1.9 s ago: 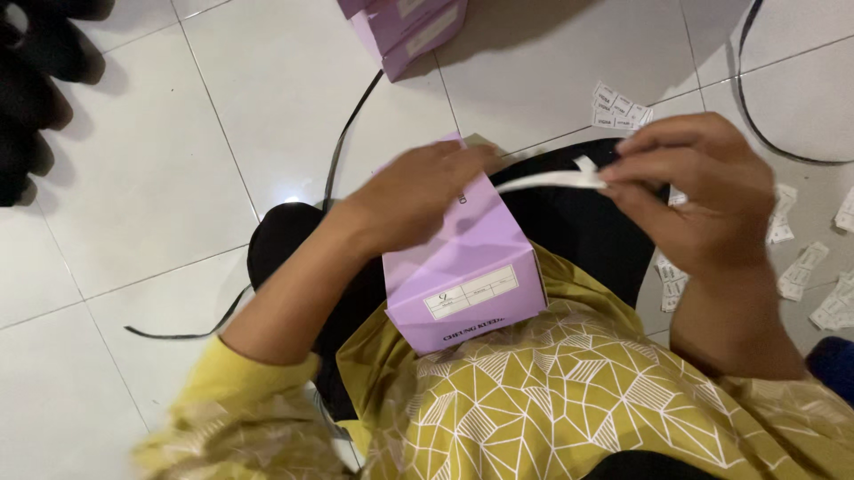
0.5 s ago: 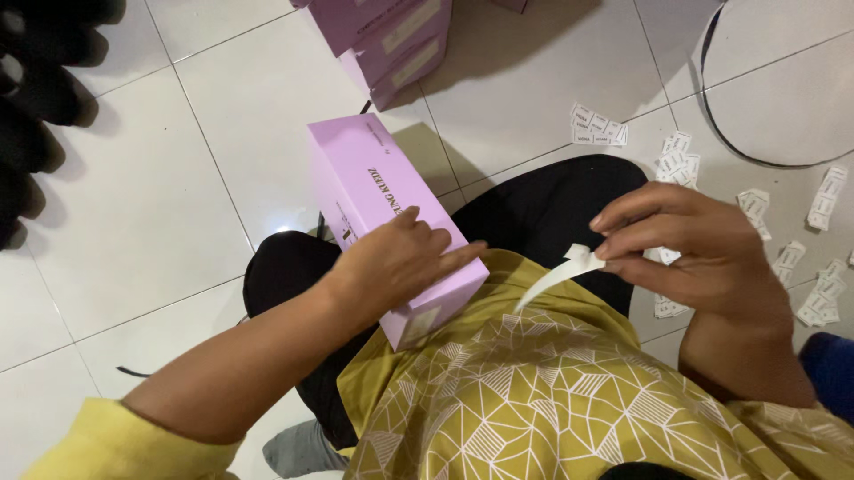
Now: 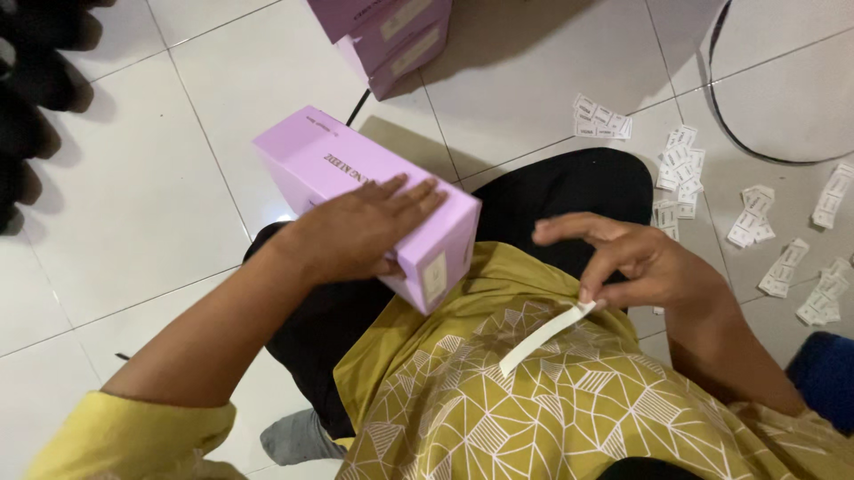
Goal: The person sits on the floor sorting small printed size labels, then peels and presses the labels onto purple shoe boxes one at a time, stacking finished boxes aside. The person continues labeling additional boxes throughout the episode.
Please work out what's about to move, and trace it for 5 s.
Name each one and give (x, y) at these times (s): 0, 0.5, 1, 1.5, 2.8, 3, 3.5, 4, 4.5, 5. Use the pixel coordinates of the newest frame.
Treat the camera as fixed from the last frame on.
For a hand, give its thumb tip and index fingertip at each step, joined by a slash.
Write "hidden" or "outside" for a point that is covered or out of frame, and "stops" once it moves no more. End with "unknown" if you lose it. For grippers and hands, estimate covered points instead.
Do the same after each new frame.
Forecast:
purple shoe box: (367, 200) (433, 151) (471, 165) (477, 145) (512, 171) (511, 167) (513, 165) stops
white printed size label: (547, 335) (519, 313) (540, 308) (503, 279) (527, 221) (530, 221) (527, 219) stops
white label backing paper: (584, 305) (533, 270) (554, 269) (531, 248) (467, 256) (471, 253) (474, 250) (474, 245) stops
left hand: (406, 276)/(450, 194) (405, 199)/(354, 111) (467, 270)/(433, 230) (515, 256)/(518, 215) (465, 252)/(456, 259) (469, 250)/(455, 261) (468, 250)/(454, 266) (468, 246)/(454, 262) (468, 244)/(452, 262) (473, 246)/(459, 260)
right hand: (598, 308)/(591, 303) (549, 271)/(550, 265) (574, 267)/(575, 259) (557, 256)/(559, 245) (571, 198)/(578, 186) (574, 195)/(581, 183) (572, 193)/(581, 181) (575, 190)/(584, 176) (573, 186)/(584, 176) (572, 189)/(589, 182)

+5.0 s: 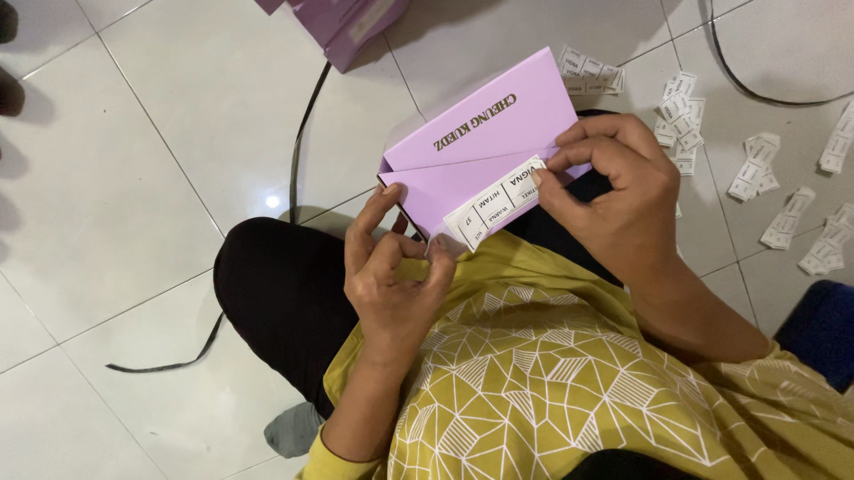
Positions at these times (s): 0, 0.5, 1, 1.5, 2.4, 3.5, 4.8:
purple shoe box: (478, 147) (485, 148) (483, 146) (488, 141) (506, 141) (500, 123) (209, 149)
white printed size label: (496, 204) (504, 201) (508, 198) (505, 195) (516, 194) (509, 173) hidden
white label backing paper: (446, 240) (452, 241) (455, 238) (444, 235) (408, 247) (410, 238) hidden
left hand: (439, 241)/(425, 258) (442, 239)/(427, 258) (448, 235)/(432, 253) (435, 231)/(422, 249) (382, 229)/(387, 236) (389, 217)/(391, 224) (338, 239)/(350, 195)
right hand: (540, 174)/(557, 166) (513, 197)/(581, 122) (565, 137)/(578, 126) (483, 234)/(499, 174) (454, 249)/(433, 232) (497, 211)/(541, 182) (340, 200)/(383, 69)

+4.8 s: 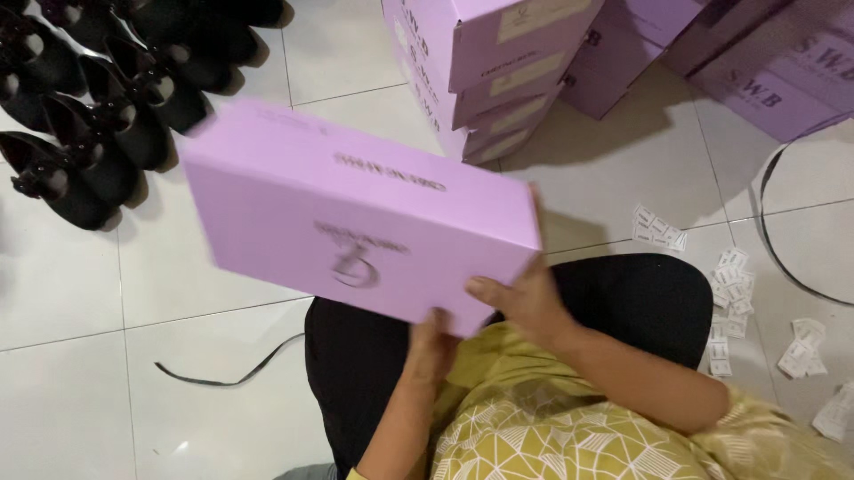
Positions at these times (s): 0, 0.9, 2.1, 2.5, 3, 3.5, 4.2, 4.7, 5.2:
purple shoe box: (363, 213) (230, 221) stops
purple shoe box: (494, 29) (494, 29) (530, 287) (452, 253) (473, 267) (519, 231) (510, 245) (532, 254) (539, 247)
white printed size label: hidden hidden (668, 245) (636, 238) (649, 232) (665, 224) (678, 221) (656, 199) (548, 293)
white printed size label: hidden hidden hidden hidden (647, 239) (658, 207) (671, 207) (675, 213) (682, 223)
left hand: (437, 311)/(446, 278) (223, 249)/(144, 281) (487, 301)/(506, 230) (437, 304)/(411, 272) (463, 325)/(425, 278) (484, 309)/(443, 245) (495, 303)/(488, 285) (527, 299)/(508, 276) (518, 287)/(497, 251)
right hand: (470, 278)/(526, 194) (503, 112)/(546, 16) (690, 244)/(711, 220) (648, 243)/(660, 228) (654, 239)/(663, 229) (678, 231)/(681, 227) (689, 228)/(692, 215) (668, 216)/(670, 207) (579, 304)/(578, 284)

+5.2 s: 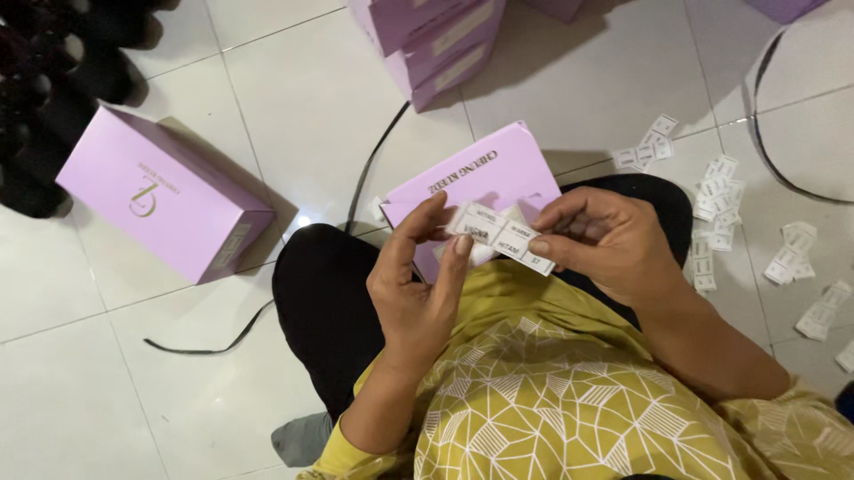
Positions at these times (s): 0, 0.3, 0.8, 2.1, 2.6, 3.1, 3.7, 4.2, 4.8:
white printed size label: (504, 237) (516, 239) (529, 236) (544, 268) (550, 270) (542, 275) (560, 289) (584, 291) (587, 294)
left hand: (464, 238)/(436, 199) (451, 240)/(438, 208) (476, 251)/(462, 211) (521, 281)/(504, 216) (525, 288)/(498, 204) (533, 289)/(503, 202) (535, 289)/(504, 208) (537, 282)/(507, 211) (543, 299)/(519, 213)
right hand: (542, 245)/(540, 223) (558, 246)/(555, 226) (560, 238)/(567, 215) (547, 285)/(554, 267) (548, 289)/(560, 256) (551, 292)/(557, 264) (564, 296)/(558, 245) (569, 287)/(563, 245) (578, 300)/(564, 265)

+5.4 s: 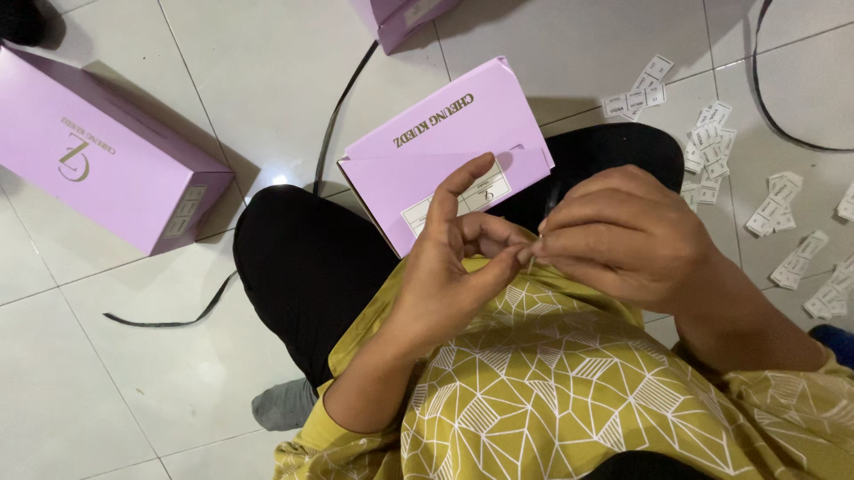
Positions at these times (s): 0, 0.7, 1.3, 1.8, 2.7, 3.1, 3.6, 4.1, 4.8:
purple shoe box: (446, 149) (446, 149) (446, 149) (446, 149) (446, 149) (446, 149) (446, 149) (446, 149) (431, 132)
white printed size label: (534, 253) (537, 267) (543, 265) (553, 261) (504, 219) (483, 251) (484, 268) (470, 197) (465, 197)
white label backing paper: hidden hidden hidden (537, 257) (454, 233) (440, 247) (440, 272) hidden hidden
left hand: (519, 252)/(483, 159) (527, 256)/(502, 174) (534, 258)/(506, 178) (521, 253)/(500, 185) (454, 302)/(449, 217) (398, 262)/(438, 237) (430, 267)/(444, 262) (408, 215)/(396, 202) (411, 217)/(397, 205)
right hand: (543, 263)/(546, 245) (550, 264)/(541, 248) (545, 271)/(557, 264) (576, 279)/(580, 261) (572, 204)/(573, 195) (554, 238)/(556, 227) (552, 265)/(559, 249) (527, 177)/(537, 164) (514, 171)/(526, 159)

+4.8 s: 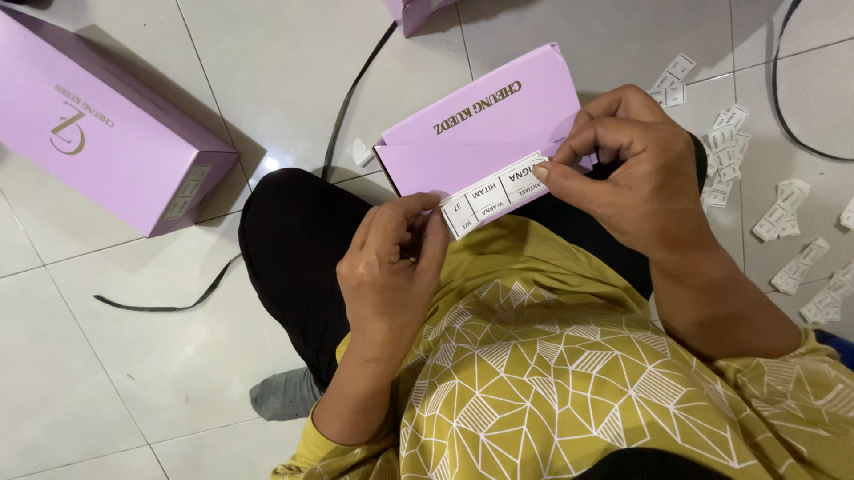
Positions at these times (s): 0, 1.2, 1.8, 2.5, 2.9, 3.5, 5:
purple shoe box: (480, 131) (476, 130) (476, 129) (468, 127) (459, 130) (476, 121) (391, 105)
white printed size label: (495, 195) (492, 192) (494, 191) (489, 181) (480, 176) (504, 164) (409, 152)
white label backing paper: hidden hidden hidden (437, 210) (410, 218) (377, 221) hidden
left hand: (441, 213)/(428, 201) (440, 210)/(428, 201) (438, 210)/(426, 202) (430, 205)/(418, 195) (396, 192)/(387, 191) (382, 185)/(378, 183) (418, 211)/(341, 137)
right hand: (544, 171)/(558, 160) (540, 168)/(557, 157) (536, 178)/(589, 125) (546, 168)/(563, 118) (456, 231)/(481, 160) (459, 221)/(442, 187) (425, 184)/(322, 86)

